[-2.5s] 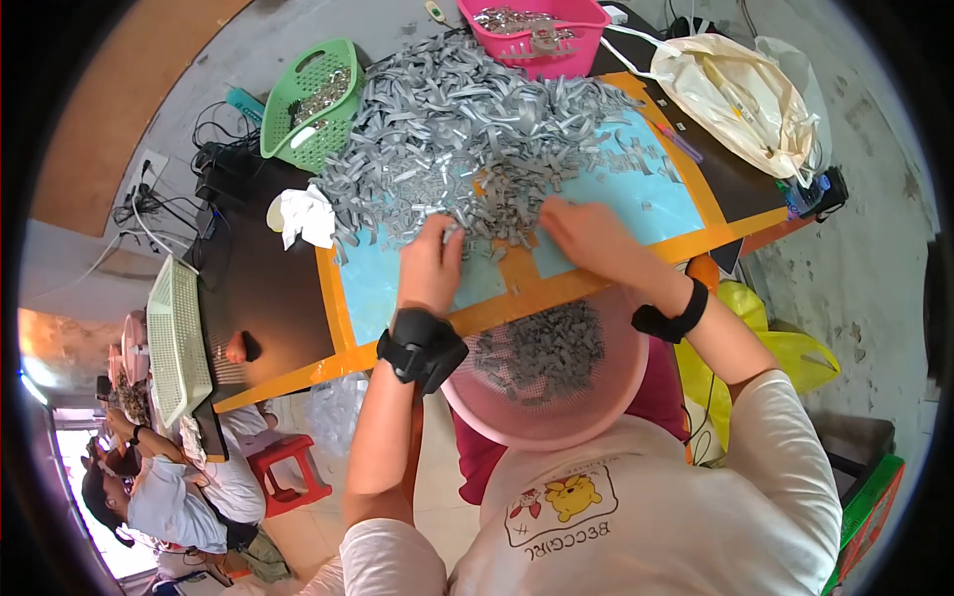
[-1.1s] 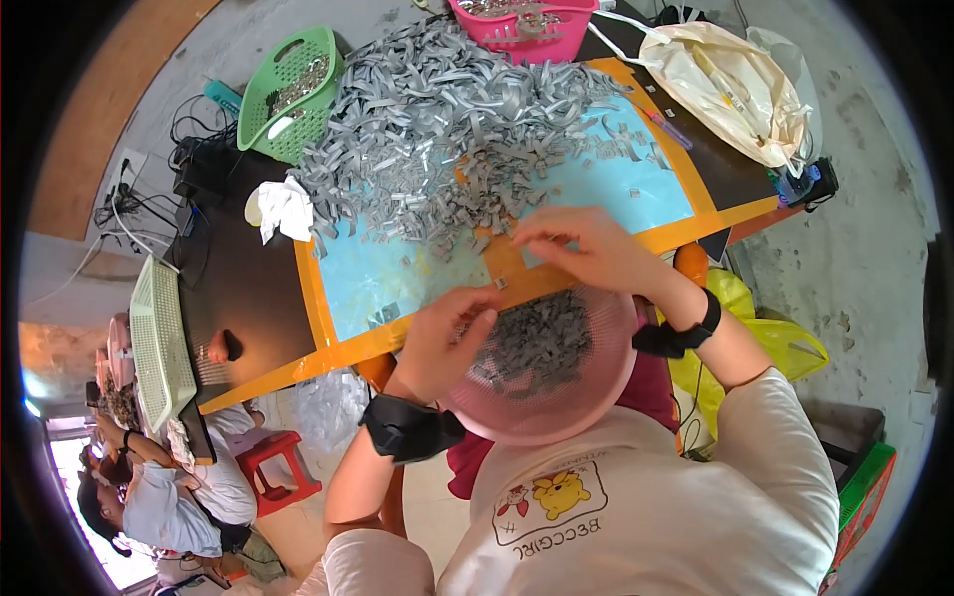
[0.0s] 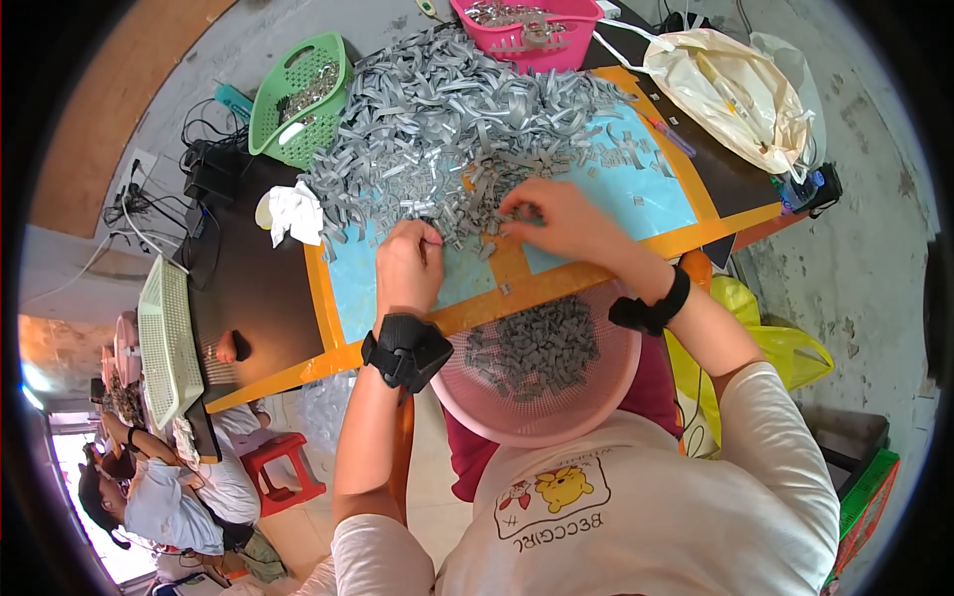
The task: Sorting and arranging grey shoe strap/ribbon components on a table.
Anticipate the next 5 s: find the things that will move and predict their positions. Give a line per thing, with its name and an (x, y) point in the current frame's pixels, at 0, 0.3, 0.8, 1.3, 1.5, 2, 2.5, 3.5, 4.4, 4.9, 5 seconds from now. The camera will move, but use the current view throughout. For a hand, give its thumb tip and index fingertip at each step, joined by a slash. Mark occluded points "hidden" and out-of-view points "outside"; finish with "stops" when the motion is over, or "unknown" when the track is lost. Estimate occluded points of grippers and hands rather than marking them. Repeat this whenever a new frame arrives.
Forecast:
bunch of short grey strap pieces: (523, 213) (496, 224) (548, 183) (537, 220) (543, 257) (556, 347) hidden hidden hidden hidden hidden
bunch of short grey strap pieces: hidden hidden hidden hidden hidden hidden (552, 205) (581, 191) (565, 199) (566, 228) hidden
left hand: (425, 245)/(430, 240) (470, 254)/(473, 245) (448, 236)/(455, 234) (504, 272)/(495, 281) (477, 255)/(473, 281) (527, 365)/(534, 331) (476, 326)/(461, 251) (480, 235)/(499, 214) (459, 254)/(455, 245) (430, 225)/(432, 223) (420, 220)/(425, 220)
right hand: (509, 221)/(501, 205) (493, 239)/(492, 213) (536, 156)/(539, 176) (505, 228)/(513, 229) (498, 267)/(503, 248) (565, 361)/(570, 359) (545, 215)/(542, 192) (570, 161)/(554, 175) (574, 153)/(541, 166) (558, 234)/(553, 226) (589, 176)/(587, 167)

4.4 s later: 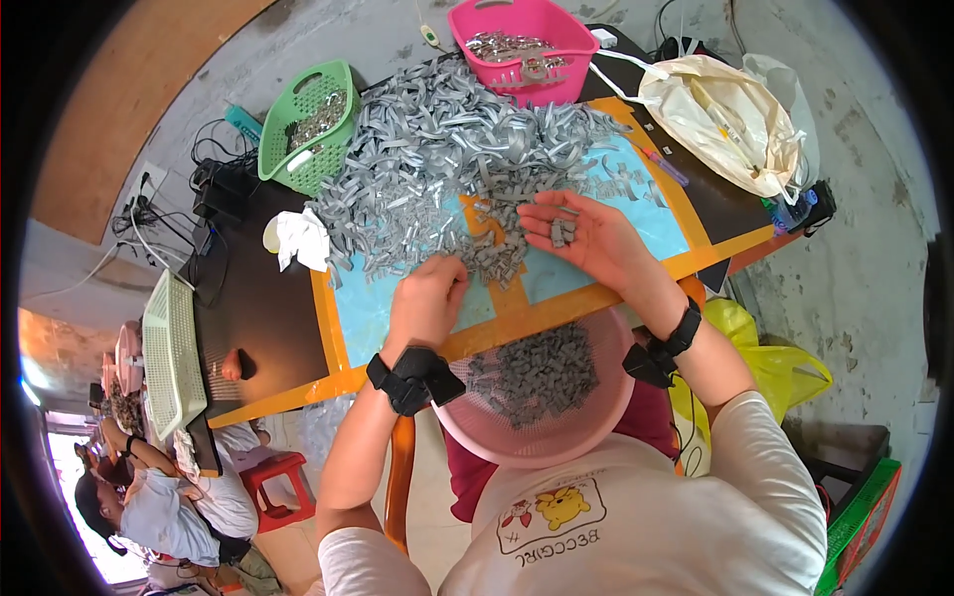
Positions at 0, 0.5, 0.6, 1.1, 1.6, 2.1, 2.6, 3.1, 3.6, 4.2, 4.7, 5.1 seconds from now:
bunch of short grey strap pieces: (562, 231) (563, 258) hidden hidden hidden hidden hidden hidden hidden hidden hidden hidden
bunch of short grey strap pieces: hidden (435, 259) (427, 256) (423, 259) (420, 262) (416, 265) (423, 276) (429, 286) (435, 296) (421, 286) (480, 318) hidden
bunch of short grey strap pieces: hidden hidden hidden hidden (585, 224) (551, 247) (517, 271) (542, 253) (559, 237) (579, 217) (545, 224) (541, 211)
left hand: (460, 283)/(457, 274) (433, 255)/(435, 252) (423, 250)/(429, 250) (412, 257)/(418, 245) (468, 253)/(454, 252) (402, 249)/(403, 257) (466, 317)/(446, 290) (470, 306)/(470, 292) (433, 286)/(437, 277) (409, 278)/(424, 277) (497, 318)/(501, 306) (502, 219)/(505, 200)
right hand: (571, 186)/(540, 198) (556, 264)/(551, 257) (585, 208)/(584, 199) (511, 245)/(514, 232) (568, 194)/(557, 208) (541, 271)/(542, 275) (518, 285)/(510, 269) (535, 265)/(527, 255) (512, 243)/(506, 232) (550, 219)/(549, 214) (531, 232)/(534, 214) (530, 227)/(532, 217)

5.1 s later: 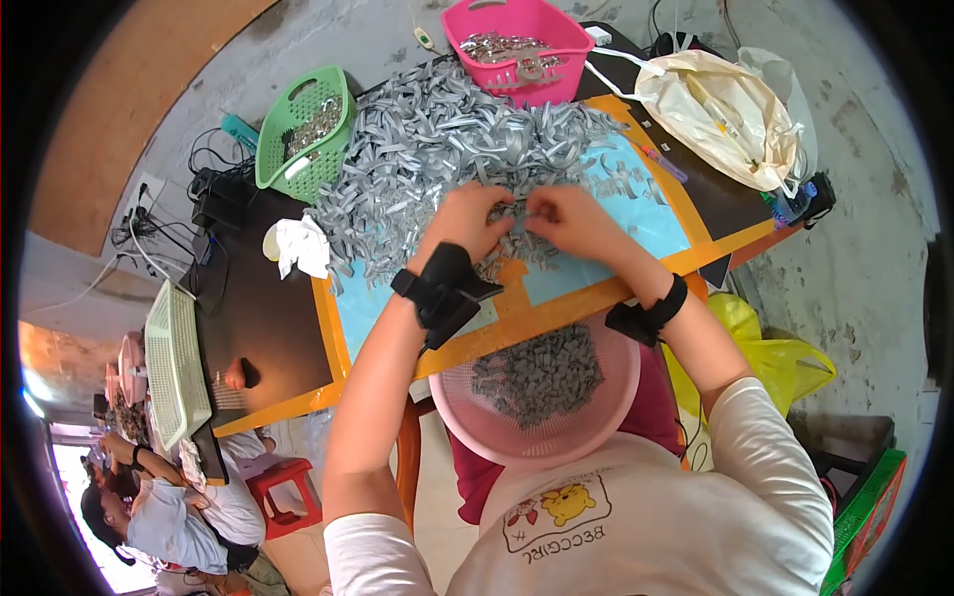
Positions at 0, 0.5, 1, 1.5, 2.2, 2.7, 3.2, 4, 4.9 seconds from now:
bunch of short grey strap pieces: (543, 212) (538, 184) (523, 178) hidden hidden (564, 198) hidden hidden hidden
left hand: (503, 220)/(506, 201) (473, 212)/(474, 212) (465, 204)/(467, 181) (462, 227)/(470, 216) (442, 206)/(444, 194) (460, 196)/(466, 187) (509, 244)/(518, 231) (452, 221)/(460, 210) (440, 229)/(442, 250)
right hand: (532, 228)/(533, 218) (529, 194)/(530, 188) (520, 194)/(533, 173) (539, 200)/(535, 187) (540, 221)/(553, 215) (550, 221)/(539, 201) (556, 205)/(536, 188) (559, 248)/(562, 228) (557, 234)/(554, 222)

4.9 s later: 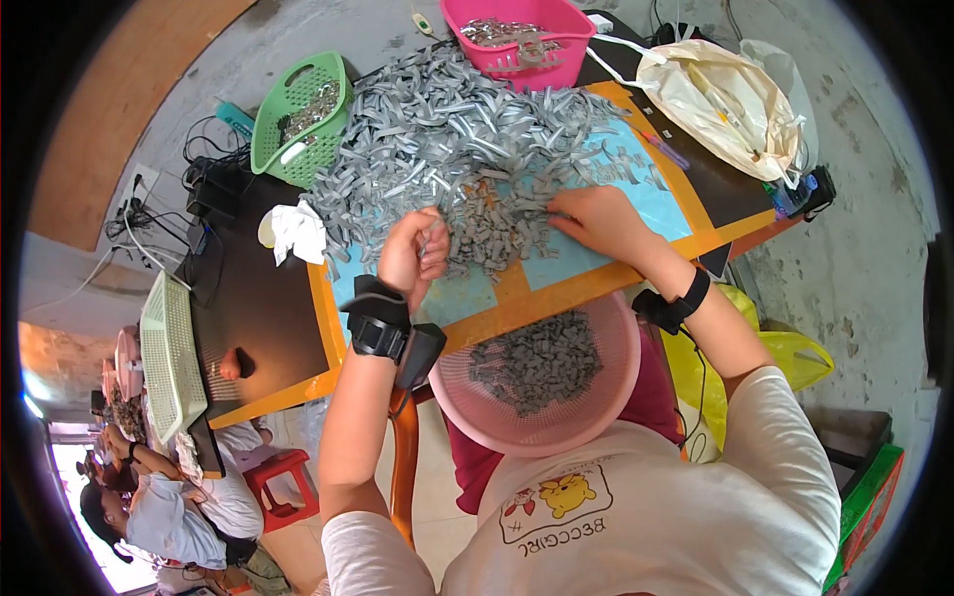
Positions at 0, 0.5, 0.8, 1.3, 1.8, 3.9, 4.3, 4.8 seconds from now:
bunch of short grey strap pieces: hidden (600, 206) (565, 206) hidden hidden hidden hidden hidden
bunch of short grey strap pieces: hidden hidden hidden hidden hidden (466, 232) (508, 198) (456, 229)
left hand: (436, 216)/(438, 237) (427, 223)/(439, 225) (468, 239)/(467, 231) (499, 249)/(495, 235) (476, 261)/(459, 247) (392, 228)/(398, 222) (412, 248)/(406, 238) (423, 245)/(413, 256)
right hand: (554, 220)/(552, 209) (579, 173)/(570, 186) (573, 162)/(534, 174) (534, 310)/(540, 322) (510, 243)/(505, 228) (462, 241)/(461, 228) (479, 184)/(476, 193) (443, 240)/(452, 222)

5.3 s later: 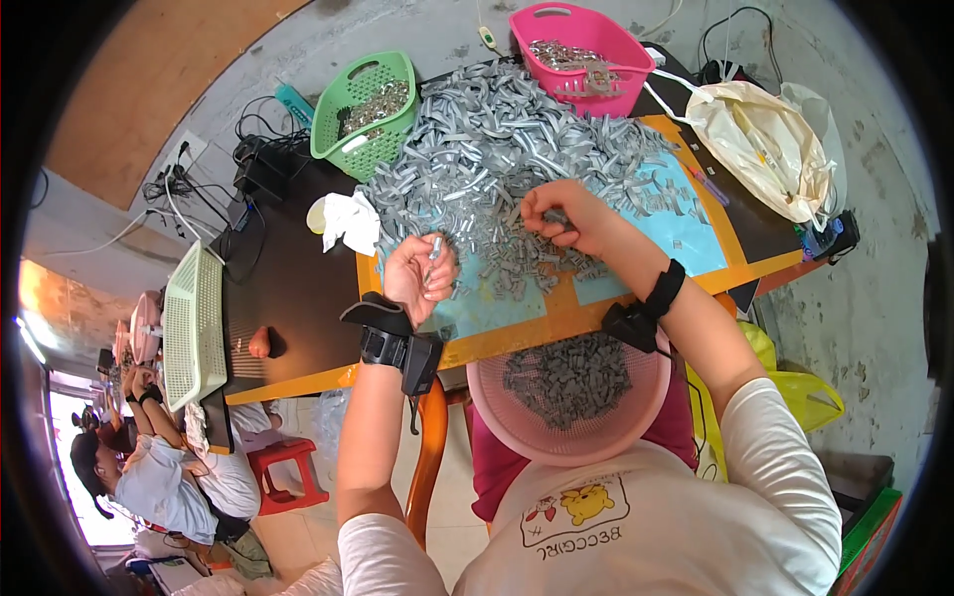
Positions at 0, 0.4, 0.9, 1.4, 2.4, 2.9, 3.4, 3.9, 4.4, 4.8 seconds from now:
bunch of short grey strap pieces: (556, 218) (533, 218) (509, 220) (530, 214) (580, 203) (539, 245) (553, 237) (569, 229) (586, 220) hidden
bunch of short grey strap pieces: (435, 250) (463, 265) (430, 255) (454, 238) hidden hidden (491, 275) (442, 251) (434, 257) hidden
left hand: (428, 239)/(430, 262) (489, 260)/(476, 268) (429, 236)/(434, 257) (477, 226)/(476, 235) (461, 212)/(462, 223) (471, 238)/(480, 252) (501, 288)/(505, 267) (470, 242)/(469, 251) (437, 230)/(449, 238) (481, 230)/(468, 234)
right hand: (526, 199)/(521, 210) (503, 239)/(509, 230) (506, 231)/(507, 220) (507, 234)/(510, 225) (563, 166)/(556, 181) (535, 259)/(538, 250) (542, 225)/(553, 228) (533, 220)/(536, 220) (573, 192)/(568, 204) (545, 212)/(548, 242)

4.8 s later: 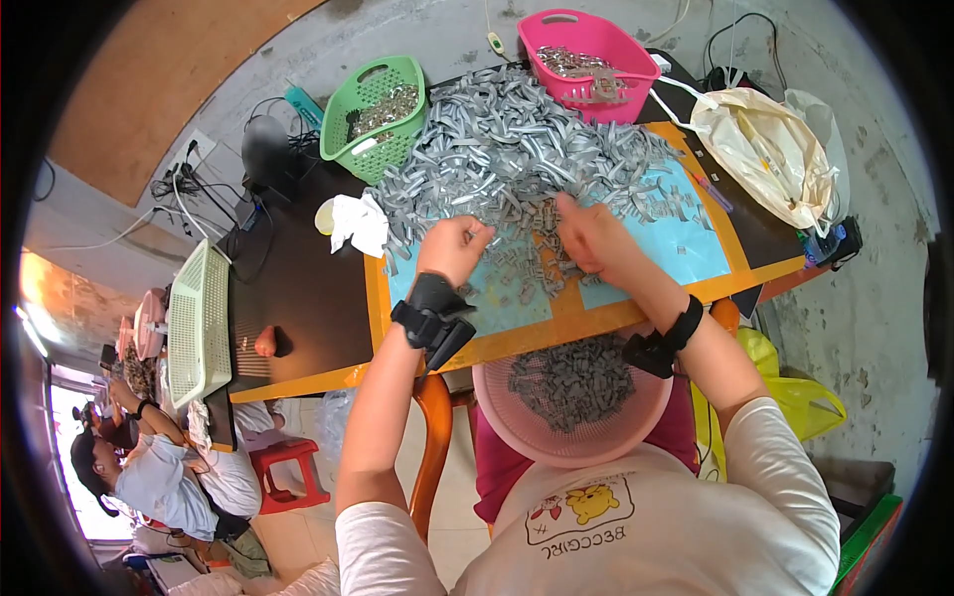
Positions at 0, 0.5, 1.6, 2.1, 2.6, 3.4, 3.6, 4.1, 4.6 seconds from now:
bunch of short grey strap pieces: hidden hidden hidden (566, 224) (587, 345) hidden hidden hidden hidden
bunch of short grey strap pieces: hidden hidden hidden (442, 279) (564, 393) hidden hidden hidden hidden
left hand: (492, 233)/(479, 236) (488, 229)/(476, 238) (511, 287)/(505, 276) (436, 252)/(452, 265) (572, 394)/(579, 376) (517, 238)/(522, 234) (543, 239)/(550, 231) (548, 244)/(545, 244) (545, 208)/(552, 206)
right hand: (556, 216)/(559, 246) (532, 303)/(532, 289) (537, 255)/(538, 242) (545, 237)/(545, 233) (597, 351)/(592, 342) (615, 253)/(610, 246) (612, 264)/(607, 255) (631, 206)/(628, 201) (586, 257)/(581, 246)

